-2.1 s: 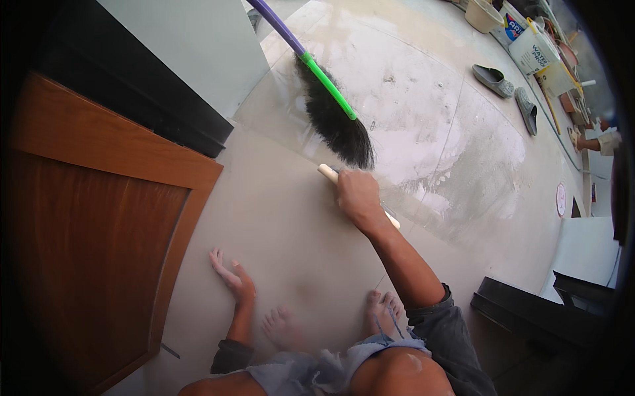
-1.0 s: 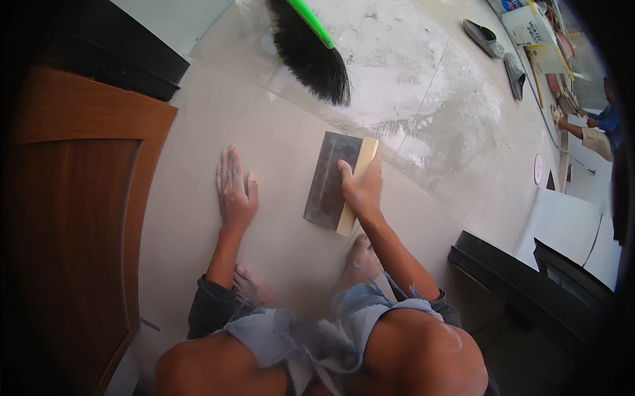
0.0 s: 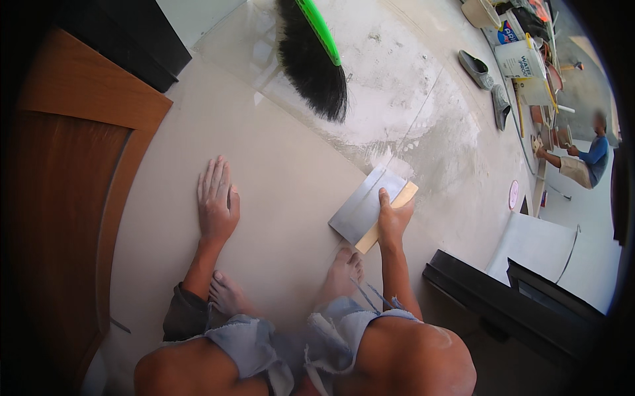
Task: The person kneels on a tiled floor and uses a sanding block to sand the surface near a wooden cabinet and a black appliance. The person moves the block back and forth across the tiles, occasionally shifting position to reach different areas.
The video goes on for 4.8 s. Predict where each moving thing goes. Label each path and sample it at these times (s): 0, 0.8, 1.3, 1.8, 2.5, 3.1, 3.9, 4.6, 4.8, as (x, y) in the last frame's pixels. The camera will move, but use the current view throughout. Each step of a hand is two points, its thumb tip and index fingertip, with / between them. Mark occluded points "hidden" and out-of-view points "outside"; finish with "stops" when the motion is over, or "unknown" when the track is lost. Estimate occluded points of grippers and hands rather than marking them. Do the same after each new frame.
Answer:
wide metal scraper with wooden handle: (372, 209) (381, 230) (357, 237) (361, 232) (296, 191) (243, 175) (245, 87) stops
left hand: (230, 191)/(227, 165) (231, 192)/(229, 167) (228, 193)/(226, 168) (231, 191)/(228, 167) (186, 228)/(174, 207) (177, 233)/(161, 216) (172, 234)/(165, 218) stops
right hand: (382, 198)/(400, 195) (391, 205)/(412, 199) (368, 226)/(390, 222) (372, 219)/(394, 213) (304, 172)/(326, 155) (233, 153)/(247, 115) (225, 75)/(245, 51) (226, 69)/(244, 47) (223, 70)/(241, 50)

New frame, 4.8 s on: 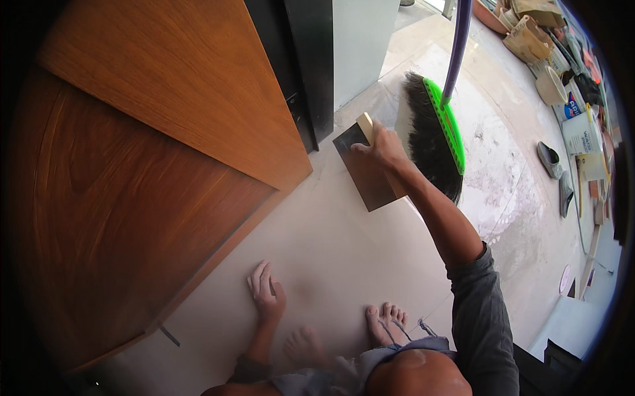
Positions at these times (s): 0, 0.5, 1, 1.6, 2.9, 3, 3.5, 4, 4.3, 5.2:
wide metal scraper with wooden handle: (370, 163) (365, 162) (353, 172) (355, 168) (359, 154) (356, 153) (368, 159) (362, 160) (366, 157) (348, 186)
right hand: (355, 144)/(370, 127) (347, 149)/(365, 131) (341, 152)/(364, 136) (338, 154)/(360, 138) (347, 137)/(364, 123) (345, 134)/(364, 122) (352, 143)/(371, 129) (349, 141)/(370, 128) (350, 141)/(371, 128) (336, 165)/(352, 149)

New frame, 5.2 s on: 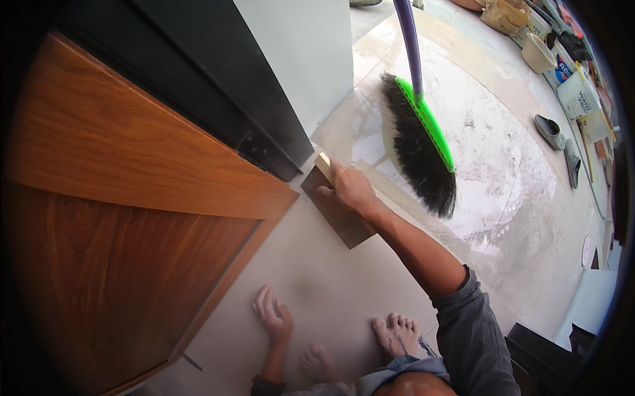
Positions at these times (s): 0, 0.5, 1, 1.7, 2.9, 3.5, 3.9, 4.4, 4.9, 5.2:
wide metal scraper with wooden handle: (339, 202) (353, 217) (341, 244) (334, 264) (326, 285) (336, 249) (308, 270) (340, 247) (340, 250) (381, 232)
left hand: (278, 302)/(269, 289) (280, 301)/(270, 287) (285, 298)/(275, 284) (287, 298)/(276, 283) (274, 301)/(265, 285) (273, 301)/(258, 284) (270, 301)/(249, 289) (272, 303)/(254, 291) stops
right hand: (324, 183)/(338, 164) (336, 202)/(348, 176) (327, 226)/(335, 198) (321, 251)/(324, 224) (313, 271)/(315, 247) (312, 245)/(327, 221) (293, 262)/(303, 237) (325, 229)/(339, 204) (322, 242)/(338, 211) (363, 222)/(381, 200)

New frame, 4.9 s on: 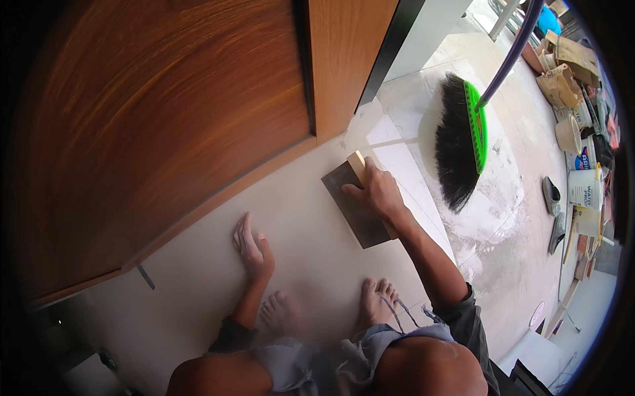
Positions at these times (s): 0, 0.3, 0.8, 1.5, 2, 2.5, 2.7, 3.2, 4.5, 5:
wide metal scraper with wooden handle: (360, 200) (403, 199) (424, 184) (411, 164) (369, 196) (362, 197) (359, 203) (342, 194) (346, 225) (351, 234)
right hand: (349, 185)/(372, 164) (394, 182)/(412, 172) (418, 164)/(437, 161) (406, 144)/(426, 141) (360, 177)/(378, 157) (351, 180)/(372, 160) (350, 183)/(371, 165) (330, 176)/(353, 162) (336, 223)/(338, 196) (338, 236)/(336, 209)

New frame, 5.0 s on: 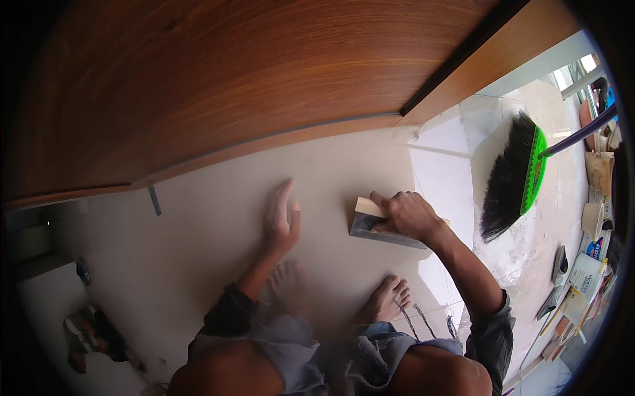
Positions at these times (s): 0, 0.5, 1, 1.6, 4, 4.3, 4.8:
wide metal scraper with wooden handle: (391, 224) (392, 218) (400, 215) (400, 221) (394, 259) stops
left hand: (295, 205)/(291, 183) (293, 235)/(286, 207) (315, 260)/(310, 232) (348, 266)/(352, 238) (293, 204)/(292, 181) stops
right hand: (378, 222)/(384, 194) (383, 220)/(383, 192) (390, 223)/(395, 196) (393, 216)/(406, 188) (382, 267)/(377, 242) stops

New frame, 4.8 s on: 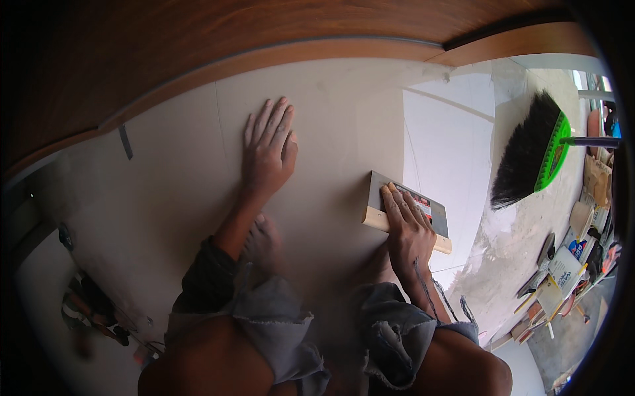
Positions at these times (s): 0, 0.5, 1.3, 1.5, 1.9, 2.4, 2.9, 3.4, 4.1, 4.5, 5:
wide metal scraper with wooden handle: (407, 211) (406, 212) (330, 160) (321, 141) (426, 146) (402, 145) (455, 176) (463, 226) (364, 319) (390, 317) (414, 304)
right hand: (394, 217)/(388, 189) (395, 217)/(388, 188) (318, 162)/(310, 129) (298, 148)/(292, 115) (404, 142)/(408, 111) (395, 138)/(396, 108) (444, 167)/(453, 143) (447, 217)/(464, 198) (356, 310)/(379, 302) (385, 309)/(403, 302) (412, 298)/(431, 294)

